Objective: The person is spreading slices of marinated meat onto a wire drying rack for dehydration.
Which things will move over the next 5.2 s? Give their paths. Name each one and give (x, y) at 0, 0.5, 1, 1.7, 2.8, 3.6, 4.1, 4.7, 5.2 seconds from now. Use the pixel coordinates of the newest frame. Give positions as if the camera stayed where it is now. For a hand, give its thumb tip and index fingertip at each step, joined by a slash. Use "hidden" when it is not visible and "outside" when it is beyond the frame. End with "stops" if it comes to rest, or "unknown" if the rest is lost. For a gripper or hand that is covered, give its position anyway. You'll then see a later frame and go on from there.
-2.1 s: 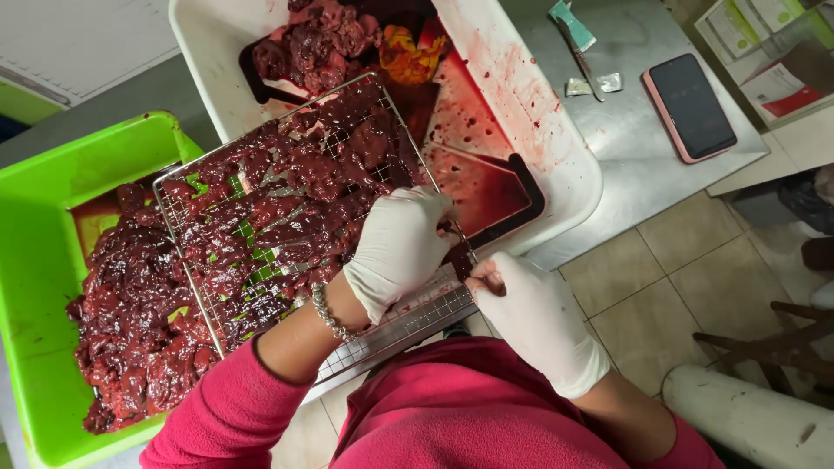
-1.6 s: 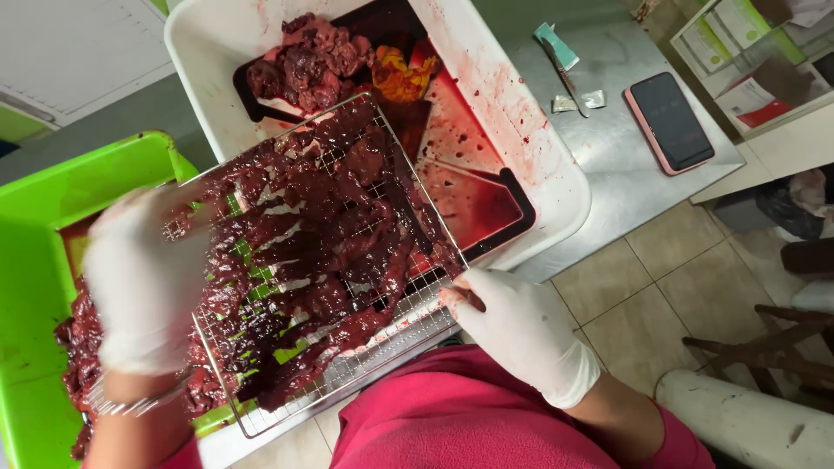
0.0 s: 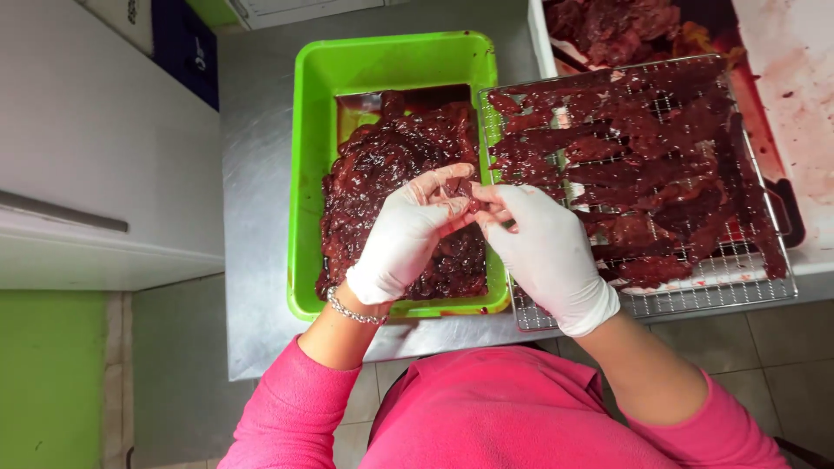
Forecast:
marinated meat slice: (464, 194) (554, 190) (586, 176) (577, 174) (622, 182) (735, 222) (802, 218) (776, 238) (770, 237)
left hand: (461, 200)/(471, 168) (544, 182)/(555, 169) (588, 171)/(600, 159) (580, 167)/(590, 158) (617, 169)/(633, 159) (755, 207)/(775, 198) (783, 210)/(786, 205) (754, 232)/(752, 225) (747, 202)/(745, 206)
right hand: (478, 222)/(479, 188) (573, 204)/(579, 184) (737, 208)/(740, 190) outside (804, 243)/(802, 223) (738, 225)/(751, 213) (780, 227)/(795, 211) (774, 260)/(781, 249) (775, 266)/(781, 259)

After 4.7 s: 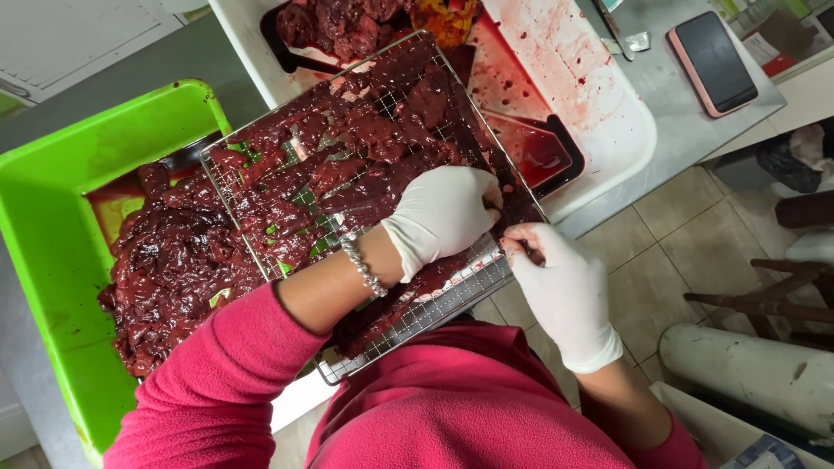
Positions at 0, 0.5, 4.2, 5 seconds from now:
marinated meat slice: hidden hidden (165, 313) (145, 234)
left hand: (493, 218)/(495, 208) (484, 188)/(486, 190) (115, 330)/(133, 317) (100, 357)/(106, 338)
right hand: (509, 243)/(513, 229) (510, 250)/(515, 239) (144, 289)/(151, 282) (129, 222)/(128, 210)

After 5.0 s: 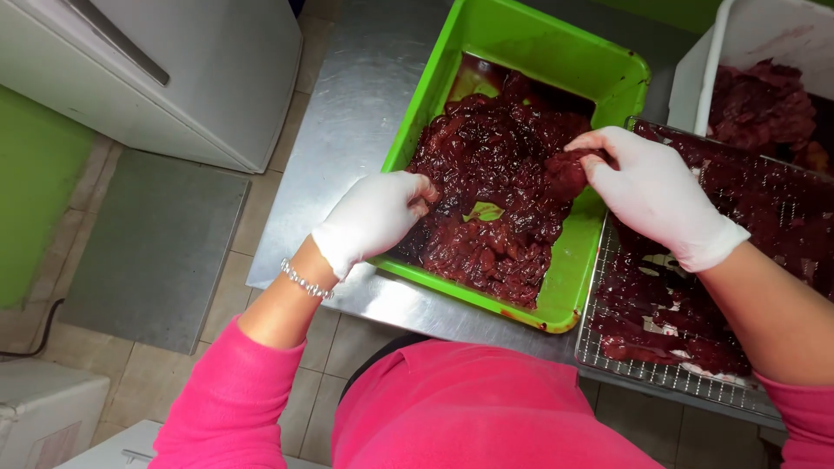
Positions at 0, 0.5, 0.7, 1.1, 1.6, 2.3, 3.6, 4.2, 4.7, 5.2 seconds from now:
marinated meat slice: hidden hidden (442, 212) (442, 209) (463, 200) (524, 191) (724, 382) (729, 376) (725, 377) (711, 359)
left hand: (424, 206)/(431, 195) (413, 178)/(420, 167) (410, 178)/(418, 165) (408, 179)/(414, 166) (457, 215)/(462, 172) (499, 198)/(502, 192) (743, 390)/(710, 374) (724, 375)/(710, 363) (715, 368)/(713, 359) (477, 208)/(484, 167)
right hand: (584, 160)/(573, 145) (444, 217)/(454, 206) (443, 220)/(447, 213) (446, 220)/(446, 208) (480, 217)/(474, 213) (560, 190)/(551, 180) (796, 398)/(805, 391) (828, 379)/(828, 362) (805, 400)/(800, 385) (751, 367)/(750, 348)

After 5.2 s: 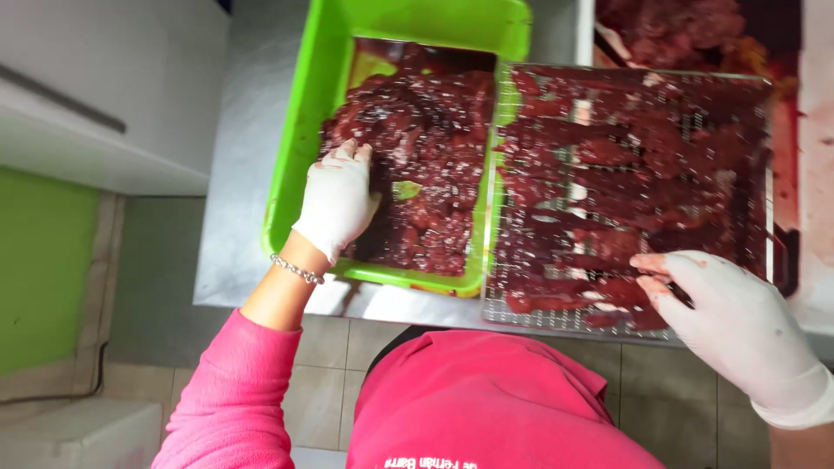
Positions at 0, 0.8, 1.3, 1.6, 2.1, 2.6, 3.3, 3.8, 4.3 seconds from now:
marinated meat slice: hidden hidden hidden (389, 134) (352, 154) (380, 154) (391, 167) hidden hidden
left hand: (372, 190)/(368, 147) (332, 209)/(328, 190) (338, 207)/(334, 197) (338, 206)/(334, 192) (352, 189)/(344, 142) (370, 181)/(367, 160) (389, 177)/(400, 166) (325, 162)/(328, 148) (339, 189)/(336, 185)
right hand: (654, 297)/(650, 277) (380, 167)/(386, 157) (404, 137)/(400, 137) (404, 142)/(398, 134) (362, 159)/(358, 158) (391, 157)/(385, 154) (391, 183)/(393, 154) (417, 197)/(415, 192) (415, 144)/(418, 134)

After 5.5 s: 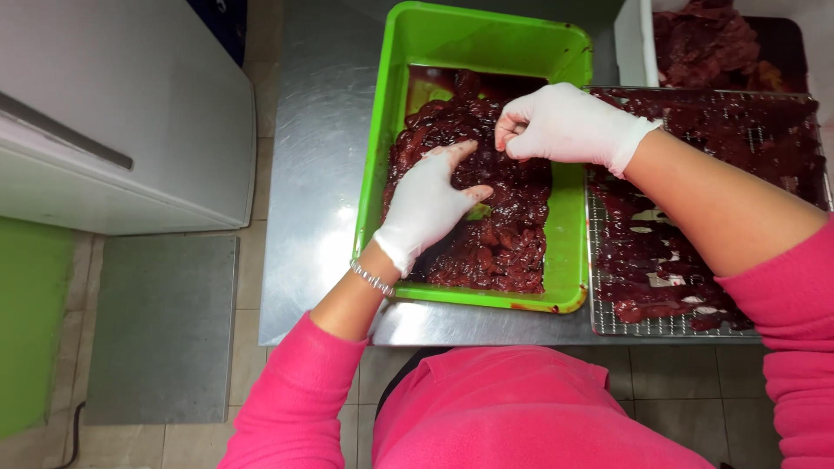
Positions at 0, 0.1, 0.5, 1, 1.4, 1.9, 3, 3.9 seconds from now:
wire drying rack: (710, 211) (710, 211) (710, 211) (710, 211) (710, 211) (717, 224) (540, 251) outside
marinated meat slice: hidden hidden hidden (808, 291) (808, 291) (812, 305) (685, 274) (429, 423)
marinated meat slice: (723, 310) (723, 310) (723, 310) (742, 315) (755, 319) (770, 323) (649, 341) outside
marinated meat slice: (503, 151) (498, 156) (558, 177) (709, 301) (710, 315) (674, 316) (555, 397) outside
left hand: (487, 191)/(470, 142) (502, 187)/(488, 141) (548, 190)/(562, 168) (691, 309)/(694, 300) (666, 296)/(669, 289) (617, 236)/(604, 217) (472, 398)/(469, 357) outside
right hand: (515, 153)/(506, 148) (516, 153)/(504, 147) (597, 178)/(577, 165) (753, 325)/(734, 309) (764, 338)/(749, 318) outside (709, 174)/(661, 182) (346, 364)/(335, 385)

